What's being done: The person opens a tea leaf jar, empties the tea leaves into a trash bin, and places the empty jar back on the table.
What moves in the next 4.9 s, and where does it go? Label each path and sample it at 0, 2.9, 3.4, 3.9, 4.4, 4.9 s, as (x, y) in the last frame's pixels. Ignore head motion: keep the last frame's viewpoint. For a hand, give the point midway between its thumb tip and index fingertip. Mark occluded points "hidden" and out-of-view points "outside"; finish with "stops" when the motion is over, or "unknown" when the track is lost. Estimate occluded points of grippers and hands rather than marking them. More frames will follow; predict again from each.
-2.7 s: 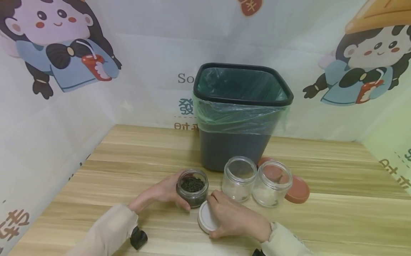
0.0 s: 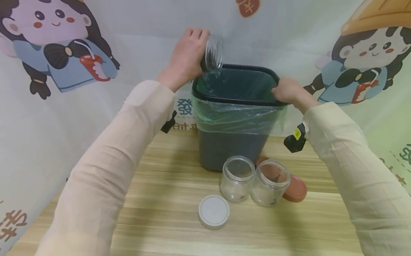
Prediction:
small clear glass tea jar: (211, 54) (222, 61) (224, 68) (227, 63) (212, 50) (180, 48)
left hand: (202, 58) (217, 64) (225, 70) (218, 61) (204, 59) (179, 57)

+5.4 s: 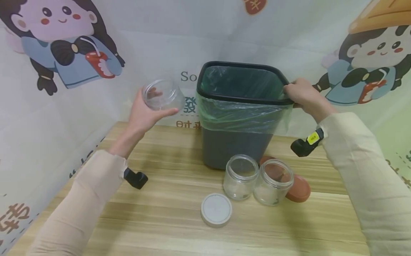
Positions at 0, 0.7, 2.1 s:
small clear glass tea jar: (164, 97) (187, 162) hidden
left hand: (165, 100) (184, 159) unknown

